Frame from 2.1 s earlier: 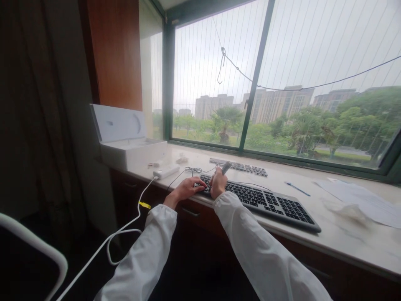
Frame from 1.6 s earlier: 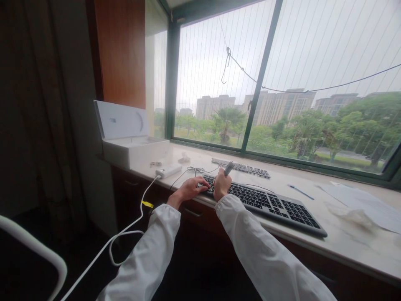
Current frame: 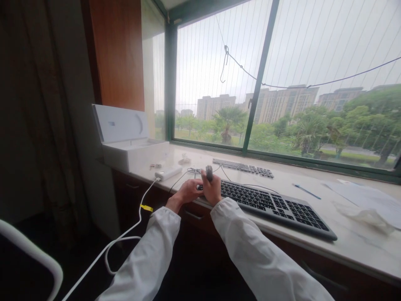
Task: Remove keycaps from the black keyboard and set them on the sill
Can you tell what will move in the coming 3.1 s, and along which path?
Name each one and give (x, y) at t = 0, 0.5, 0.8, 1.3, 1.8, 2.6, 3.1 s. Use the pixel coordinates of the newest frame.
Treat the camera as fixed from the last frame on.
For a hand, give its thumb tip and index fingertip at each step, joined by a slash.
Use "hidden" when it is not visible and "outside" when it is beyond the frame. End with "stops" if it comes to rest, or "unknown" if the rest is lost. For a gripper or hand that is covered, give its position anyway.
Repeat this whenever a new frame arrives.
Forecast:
dark gray pry tool: (209, 175) (221, 176) (255, 164) (295, 167) (283, 175) stops
left hand: (208, 191)/(208, 189) (205, 182)/(205, 179) (204, 181)/(202, 179) (206, 184)/(202, 182) (205, 179)/(201, 173) (219, 164)/(215, 161) (219, 164)/(215, 162)
right hand: (202, 171)/(207, 183) (214, 170)/(216, 184) (246, 159)/(251, 173) (289, 167)/(293, 173) (283, 175)/(283, 179) stops

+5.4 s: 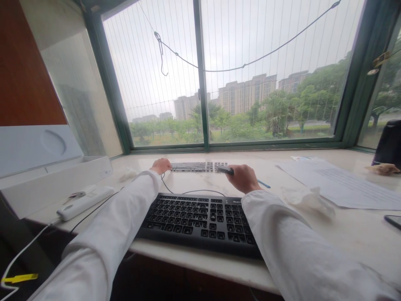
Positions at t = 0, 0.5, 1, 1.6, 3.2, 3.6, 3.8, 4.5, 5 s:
dark gray pry tool: (227, 171) (227, 170) (234, 164) (153, 179) (125, 187) (115, 198) (119, 190) (238, 166) (234, 170)
small black keycap: hidden hidden hidden hidden hidden (113, 217) (114, 210) (99, 203) (161, 155)
left hand: (170, 169)/(171, 169) (173, 158)/(172, 158) (136, 208)/(139, 204) (117, 221)/(124, 218) (116, 222)/(123, 219) (113, 213)/(122, 211) (113, 209)/(121, 204) (101, 204)/(107, 199) (163, 157)/(162, 155)
right hand: (228, 170)/(230, 176) (229, 170)/(229, 174) (231, 164)/(233, 169) (141, 179)/(147, 193) (111, 188)/(117, 203) (102, 194)/(108, 213) (106, 184)/(117, 202) (236, 170)/(239, 173) (234, 172)/(235, 176)

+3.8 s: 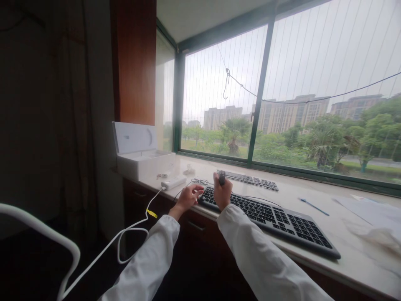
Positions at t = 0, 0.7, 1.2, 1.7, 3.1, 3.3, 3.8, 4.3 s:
dark gray pry tool: (222, 179) (295, 186) (291, 189) (289, 190) (287, 190) (287, 189) (292, 188) (296, 187)
small black keycap: (201, 191) (196, 184) (230, 162) hidden hidden hidden hidden hidden
left hand: (203, 191)/(203, 189) (200, 184)/(197, 183) (232, 163)/(230, 162) (219, 173)/(217, 173) (219, 173)/(220, 173) (222, 167)/(220, 168) (220, 173)/(219, 174) (204, 197)/(206, 198)
right hand: (216, 173)/(217, 186) (294, 190)/(294, 193) (291, 191)/(291, 195) (290, 191)/(289, 196) (289, 190)/(289, 196) (289, 190)/(289, 196) (291, 188)/(291, 193) (280, 181)/(277, 193)

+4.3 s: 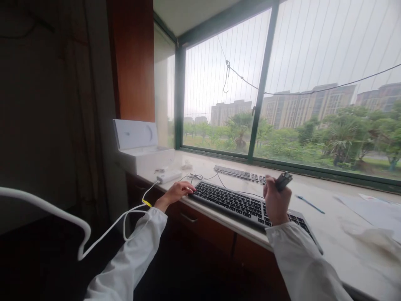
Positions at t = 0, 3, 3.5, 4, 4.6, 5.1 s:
dark gray pry tool: (282, 183) (211, 175) (206, 172) (196, 175) stops
left hand: (193, 191)/(196, 192) (189, 190)/(195, 193) (190, 190)/(194, 192) (190, 191)/(193, 193) (190, 191)/(194, 192) (190, 185)/(191, 184)
right hand: (266, 176)/(264, 189) (206, 173)/(203, 176) (201, 172)/(198, 177) (191, 172)/(191, 182) (190, 173)/(191, 184) (193, 170)/(196, 182)

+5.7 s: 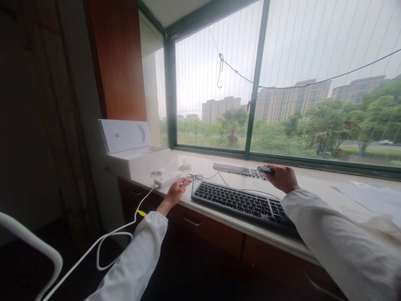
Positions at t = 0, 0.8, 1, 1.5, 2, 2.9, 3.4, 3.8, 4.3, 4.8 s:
dark gray pry tool: (241, 178) (282, 178) (282, 178) (281, 179) (280, 178) (280, 178) (279, 178) (279, 178) (276, 180) (284, 197)
small black keycap: (189, 181) (192, 180) (199, 169) hidden hidden hidden hidden hidden hidden hidden
left hand: (189, 181)/(191, 183) (195, 180)/(192, 179) (200, 168)/(198, 168) (208, 166)/(208, 167) (212, 166)/(214, 167) (212, 166)/(214, 168) (209, 161)/(212, 162) (205, 161)/(207, 161) (212, 176)/(210, 178) (196, 177)/(196, 188)

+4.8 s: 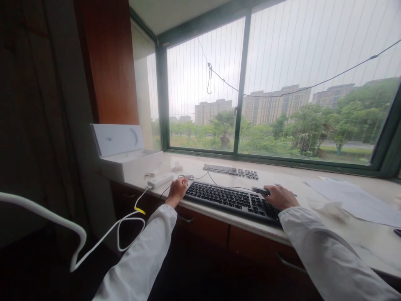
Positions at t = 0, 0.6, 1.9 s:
dark gray pry tool: (262, 191) (283, 196) (283, 197)
right hand: (263, 192)/(265, 194) (282, 195)/(285, 195) (279, 198)/(284, 200)

